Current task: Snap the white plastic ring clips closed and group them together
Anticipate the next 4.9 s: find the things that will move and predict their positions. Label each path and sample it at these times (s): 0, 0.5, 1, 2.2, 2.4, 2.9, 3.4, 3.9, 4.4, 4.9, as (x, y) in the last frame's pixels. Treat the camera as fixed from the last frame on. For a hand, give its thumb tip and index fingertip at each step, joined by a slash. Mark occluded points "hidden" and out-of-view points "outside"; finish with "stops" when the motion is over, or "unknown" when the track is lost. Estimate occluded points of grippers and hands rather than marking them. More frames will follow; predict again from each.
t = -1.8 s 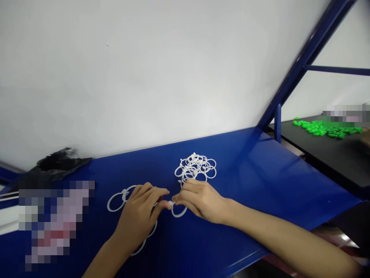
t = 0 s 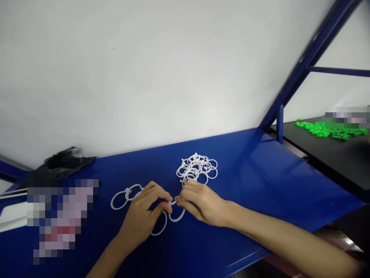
white plastic ring clip: (176, 211) (193, 170) hidden hidden hidden hidden hidden hidden hidden hidden
white plastic ring clip: hidden hidden (169, 201) (180, 195) (180, 194) (180, 197) (179, 213) (194, 164) hidden hidden
white plastic ring clip: (158, 223) (158, 223) (158, 223) (164, 205) (161, 207) (161, 207) (161, 207) (161, 207) (160, 207) (175, 203)
left hand: (166, 198)/(168, 205) (168, 205)/(163, 203) (168, 194)/(168, 197) (167, 198)/(175, 204) (166, 204)/(176, 192) (169, 199)/(173, 198) (167, 198)/(173, 203) (169, 199)/(168, 193) (157, 198)/(168, 189) (170, 195)/(169, 194)
right hand: (179, 204)/(178, 208) (190, 171)/(188, 171) (188, 175)/(183, 171) (182, 188)/(176, 183) (182, 187)/(177, 185) (181, 193)/(179, 186) (178, 209)/(179, 211) (194, 168)/(188, 164) (199, 161)/(197, 157) (184, 183)/(182, 175)

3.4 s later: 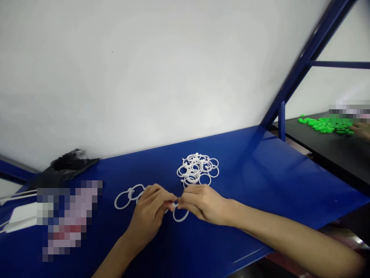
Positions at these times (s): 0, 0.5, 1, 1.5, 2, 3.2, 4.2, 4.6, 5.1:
white plastic ring clip: (180, 212) (195, 163) hidden hidden hidden hidden hidden hidden hidden
white plastic ring clip: (162, 205) (162, 205) (162, 206) (176, 201) (179, 203) (183, 212) (202, 163) hidden hidden
white plastic ring clip: hidden hidden hidden hidden hidden hidden hidden (159, 191) (178, 200)
white plastic ring clip: (136, 192) (136, 192) (136, 192) (136, 192) (136, 192) (136, 192) (151, 197) (157, 199) (164, 203)
left hand: (169, 196)/(175, 202) (171, 198)/(169, 192) (159, 197)/(170, 188) (172, 194)/(171, 193) (172, 196)/(169, 180) (172, 198)/(173, 206) (160, 187)/(159, 185) (157, 193)/(166, 184) (167, 194)/(169, 191)
right hand: (180, 207)/(180, 210) (195, 167)/(189, 163) (200, 160)/(197, 156) (185, 182)/(183, 174) (181, 195)/(178, 193) (180, 203)/(178, 203) (202, 163)/(196, 160) (203, 163)/(196, 159) (181, 210)/(174, 202)

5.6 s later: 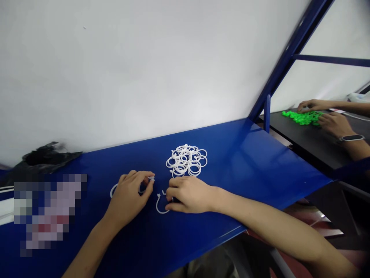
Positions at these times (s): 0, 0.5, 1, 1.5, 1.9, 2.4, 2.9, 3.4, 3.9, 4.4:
white plastic ring clip: (164, 203) (171, 201) (169, 197) (169, 197) (172, 179) (193, 151) hidden hidden hidden hidden
white plastic ring clip: (146, 184) (145, 186) (144, 188) (144, 188) (145, 189) (147, 190) (159, 186) (166, 193) (168, 202) (174, 174)
white plastic ring clip: (118, 192) (118, 192) (118, 192) (118, 192) (118, 192) (118, 192) (118, 192) (118, 192) (118, 192) (137, 192)
left hand: (153, 180)/(154, 177) (166, 195)/(165, 192) (161, 188)/(162, 192) (157, 185)/(160, 193) (158, 181)/(158, 172) (147, 181)/(157, 173) (155, 180)/(156, 180) (161, 190)/(161, 193) (158, 191)/(163, 186) (141, 175)/(140, 169)
right hand: (165, 210)/(170, 200) (174, 193)/(171, 191) (168, 189)/(168, 190) (168, 190)/(167, 195) (173, 175)/(169, 176) (193, 149)/(191, 149) (185, 156)/(185, 158) (167, 189)/(168, 185) (166, 194)/(170, 198) (174, 171)/(169, 170)

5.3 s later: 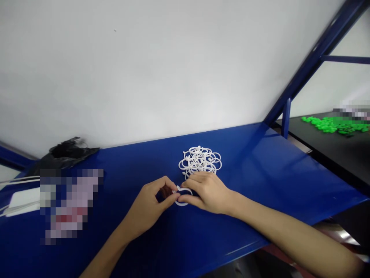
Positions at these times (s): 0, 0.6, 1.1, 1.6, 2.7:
white plastic ring clip: (184, 196) (183, 201) (184, 204) (185, 201) (181, 199)
right hand: (179, 201)/(183, 191) (181, 194)/(177, 195) (183, 197)/(180, 198) (183, 193)/(179, 192) (182, 192)/(179, 185)

